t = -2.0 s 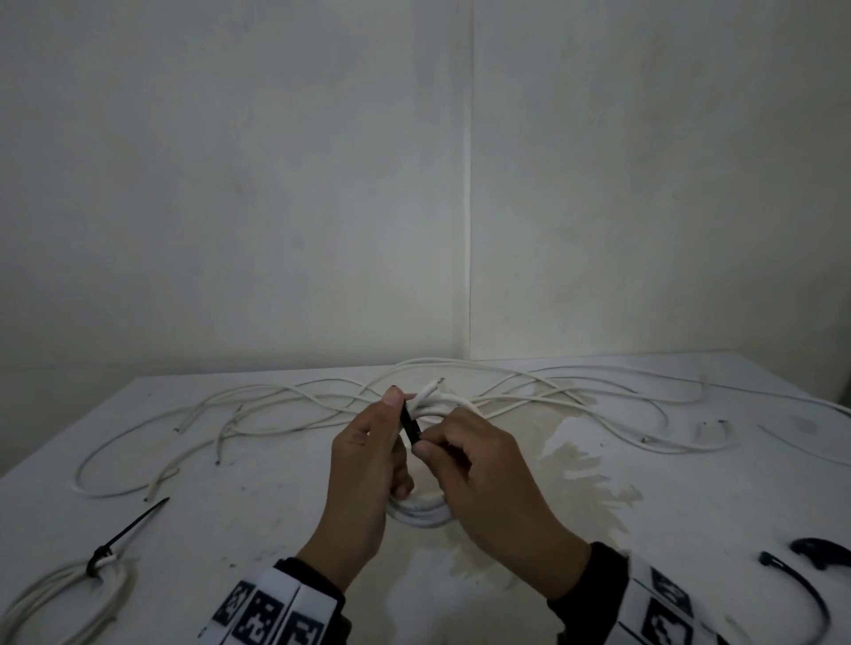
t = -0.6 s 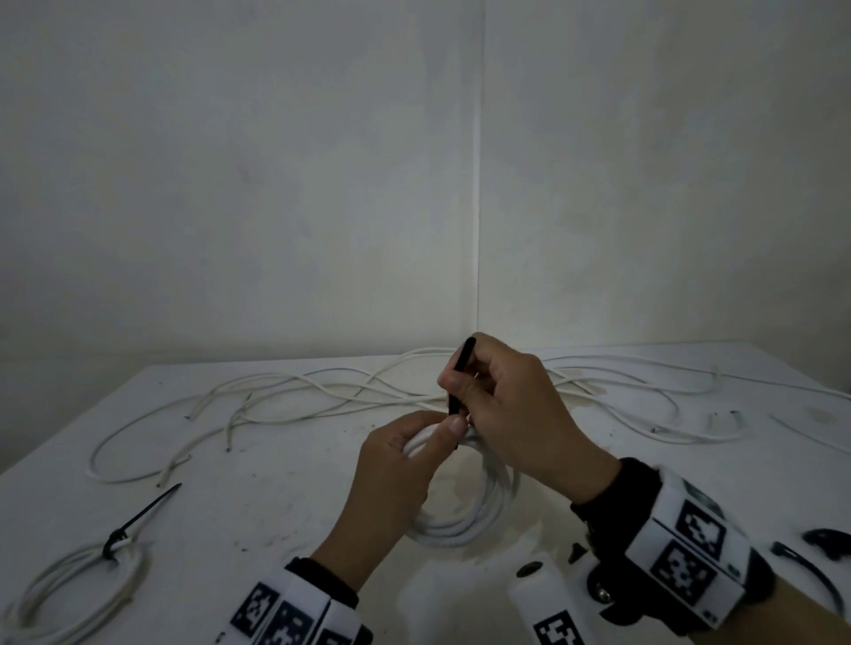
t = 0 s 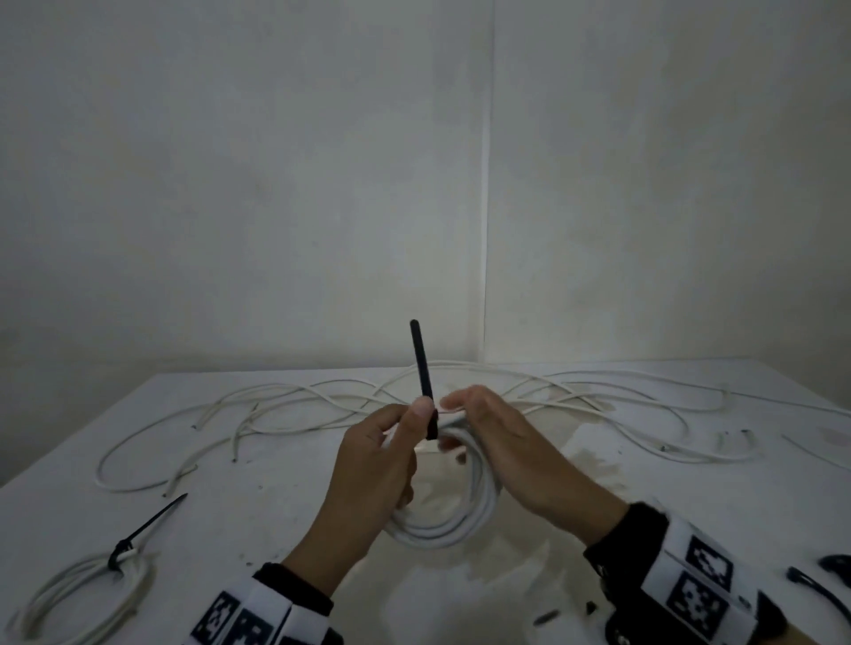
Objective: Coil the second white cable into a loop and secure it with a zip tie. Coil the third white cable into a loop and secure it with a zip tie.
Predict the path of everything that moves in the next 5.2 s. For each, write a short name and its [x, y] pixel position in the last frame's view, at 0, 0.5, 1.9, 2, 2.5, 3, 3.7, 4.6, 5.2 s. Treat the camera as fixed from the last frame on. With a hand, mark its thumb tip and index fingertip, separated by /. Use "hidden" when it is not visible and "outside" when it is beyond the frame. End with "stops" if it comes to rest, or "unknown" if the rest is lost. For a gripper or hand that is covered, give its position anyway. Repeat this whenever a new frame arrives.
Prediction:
white cable: [443, 485] [373, 483] [126, 595] [124, 587] [127, 575] [89, 560] stops
black zip tie: [424, 380] [373, 387] [154, 513] [157, 505] [156, 501] stops
white cable: hidden hidden hidden hidden hidden hidden [372, 422] [396, 330] [367, 271]
left hand: [422, 395]/[436, 435] [354, 430]/[379, 426] [143, 529]/[117, 560] [145, 521]/[119, 549] [136, 520]/[138, 519] [156, 429]/[155, 428] [330, 405]/[324, 396] [283, 358]/[290, 370] [271, 329]/[279, 356]
right hand: [464, 386]/[435, 410] [404, 386]/[391, 424] [188, 522]/[213, 500] [186, 526]/[213, 501] [203, 507]/[231, 479] [312, 465]/[330, 434] [402, 415]/[407, 411] [490, 309]/[495, 323] [466, 320]/[457, 306]

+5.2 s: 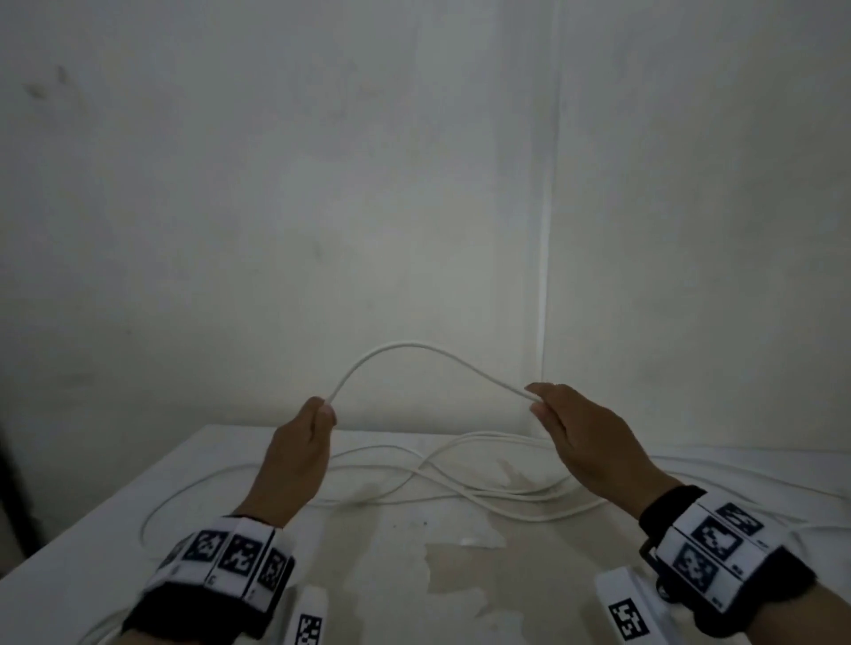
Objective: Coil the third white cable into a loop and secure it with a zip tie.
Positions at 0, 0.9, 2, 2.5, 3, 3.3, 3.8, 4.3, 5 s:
white cable: [425, 346] [462, 434] [502, 517] [465, 515] [446, 511] [440, 512] [466, 504] [480, 517] [496, 520]
left hand: [323, 402]/[330, 432] [425, 422]/[454, 422] [477, 457]/[481, 484] [465, 450]/[456, 478] [441, 452]/[438, 472] [438, 449]/[428, 479] [402, 443]/[433, 472] [450, 511]/[427, 509] [452, 497]/[481, 504]
right hand: [532, 405]/[520, 386] [504, 461]/[500, 486] [496, 449]/[497, 467] [484, 445]/[481, 465] [468, 446]/[463, 462] [464, 448]/[460, 464] [482, 439]/[476, 453] [486, 450]/[487, 467] [500, 452]/[503, 468]

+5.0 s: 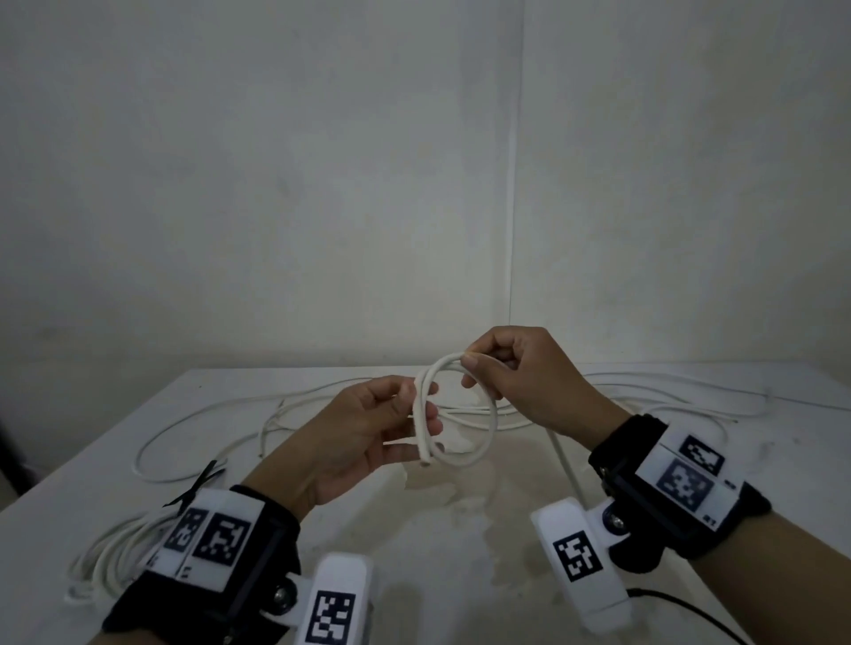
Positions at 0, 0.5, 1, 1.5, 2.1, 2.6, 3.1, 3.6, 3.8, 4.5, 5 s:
white cable: [455, 410] [428, 413] [469, 399] [449, 419] [379, 394] [313, 383] [347, 390] [396, 424] [411, 419] [435, 407] [462, 402]
left hand: [415, 389]/[441, 397] [422, 373]/[409, 401] [452, 361]/[453, 385] [415, 383]/[428, 426] [340, 367]/[352, 396] [277, 354]/[285, 384] [320, 354]/[333, 387] [385, 375]/[397, 416] [397, 368]/[403, 407] [418, 354]/[415, 395] [435, 362]/[441, 403]
right hand: [460, 356]/[462, 368] [454, 372]/[467, 386] [495, 355]/[507, 371] [468, 369]/[479, 378] [459, 354]/[456, 363] [486, 411]/[473, 395] [389, 433]/[393, 441] [389, 390]/[397, 392] [402, 375]/[414, 374] [452, 342]/[451, 384] [469, 348]/[475, 377]

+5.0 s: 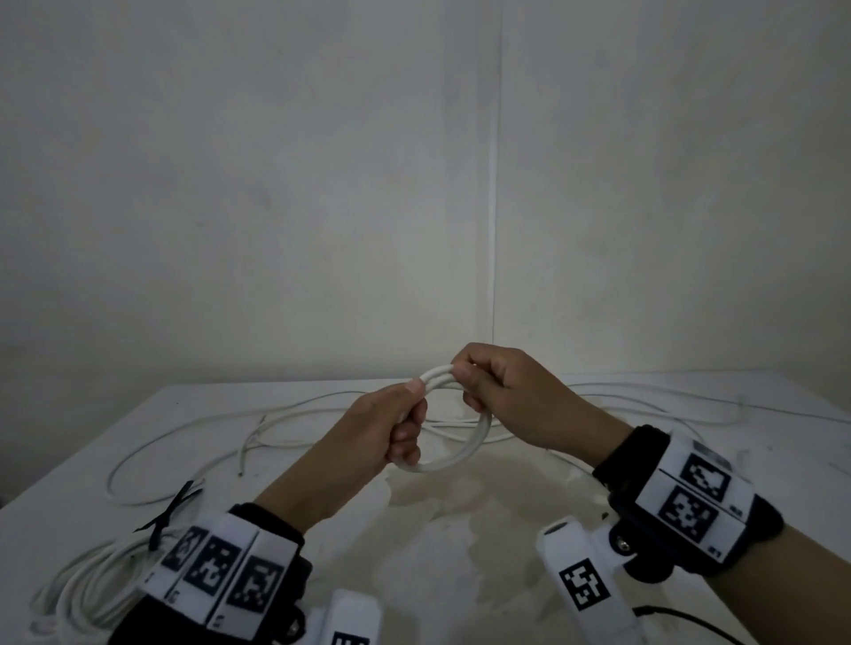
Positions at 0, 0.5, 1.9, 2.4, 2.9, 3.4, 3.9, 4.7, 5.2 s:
white cable: [444, 418] [406, 386] [401, 420] [397, 426] [415, 447] [425, 425] [373, 454] [412, 452] [423, 459]
left hand: [417, 378]/[422, 419] [366, 346]/[367, 380] [387, 376]/[388, 419] [386, 383]/[381, 421] [401, 381]/[381, 427] [419, 420]/[374, 456] [386, 402]/[357, 444] [397, 388]/[395, 437] [421, 395]/[398, 438]
right hand: [451, 363]/[457, 393] [492, 367]/[469, 366] [412, 368]/[414, 375] [432, 364]/[444, 374] [431, 371]/[424, 374] [458, 411]/[454, 419] [452, 410]/[438, 388] [421, 380]/[428, 392] [433, 377]/[434, 396]

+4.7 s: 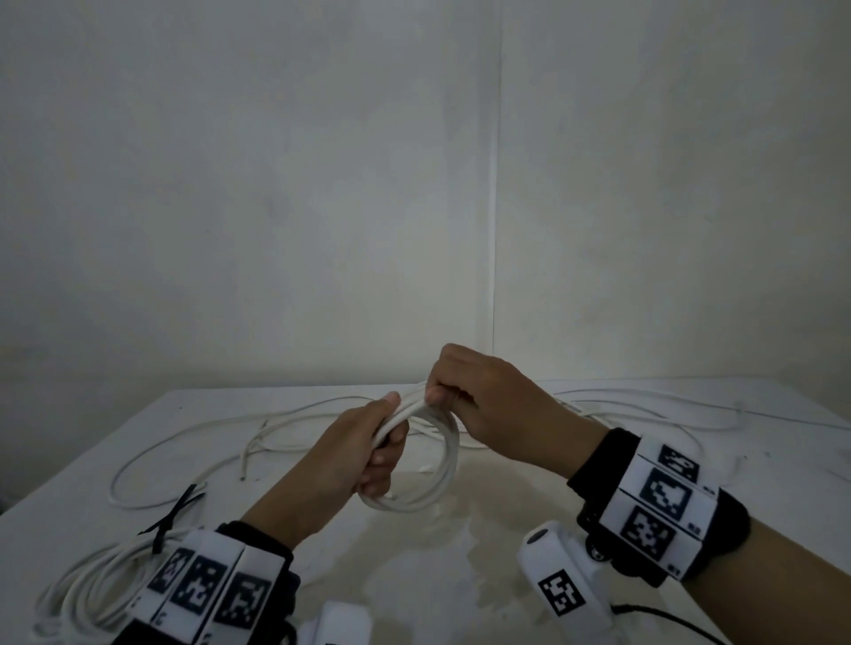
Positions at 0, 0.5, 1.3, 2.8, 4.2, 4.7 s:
white cable: [412, 455] [423, 463] [435, 419] [454, 440] [467, 463] [461, 444]
left hand: [398, 392]/[396, 440] [421, 399]/[398, 441] [399, 367]/[395, 416] [426, 367]/[432, 423] [425, 407]/[463, 452] [423, 384]/[435, 429]
right hand: [422, 384]/[428, 396] [433, 382]/[434, 400] [447, 367]/[446, 398] [466, 377]/[450, 393] [466, 378]/[481, 430] [466, 367]/[460, 414]

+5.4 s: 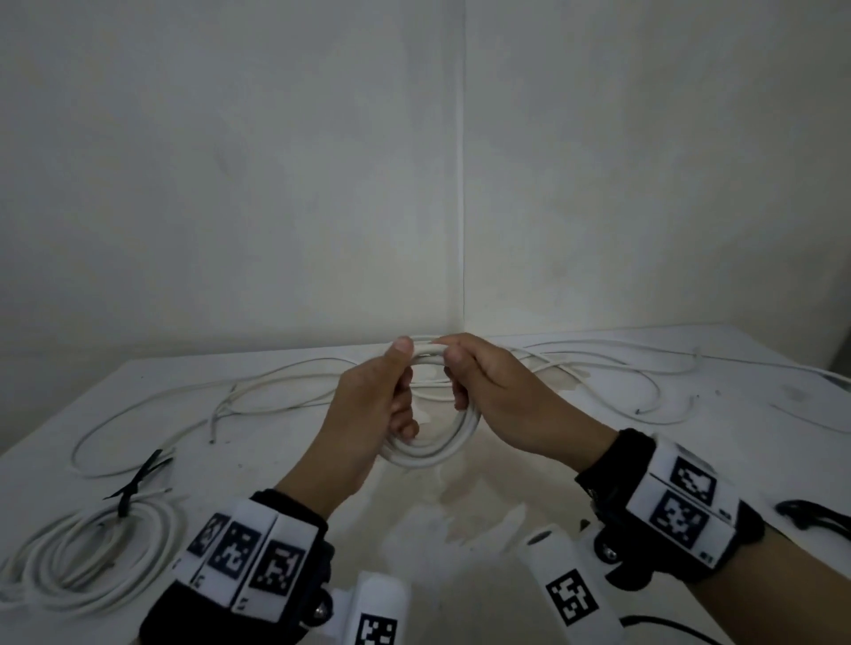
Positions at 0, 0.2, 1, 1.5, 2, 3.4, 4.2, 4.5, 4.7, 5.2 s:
white cable: [429, 406] [448, 410] [580, 441] [598, 453] [516, 428] [422, 419] [423, 426] [421, 426] [425, 431] [422, 436]
black zip tie: [789, 545] [789, 545] [789, 545] [805, 579] [650, 453] [427, 405] [412, 396] [406, 400] [414, 388] [415, 395]
left hand: [408, 335]/[410, 382] [428, 348]/[440, 395] [562, 378]/[567, 420] [580, 389]/[583, 427] [494, 371]/[497, 410] [396, 369]/[420, 363] [382, 357]/[417, 375] [378, 353]/[410, 375] [391, 358]/[419, 387] [397, 365]/[427, 376]
right hand: [438, 344]/[420, 357] [459, 349]/[439, 354] [690, 429]/[679, 416] [786, 564]/[800, 552] [589, 411]/[570, 403] [448, 426]/[428, 422] [428, 407]/[418, 426] [412, 419]/[407, 436] [416, 399]/[422, 433] [416, 404]/[423, 438]

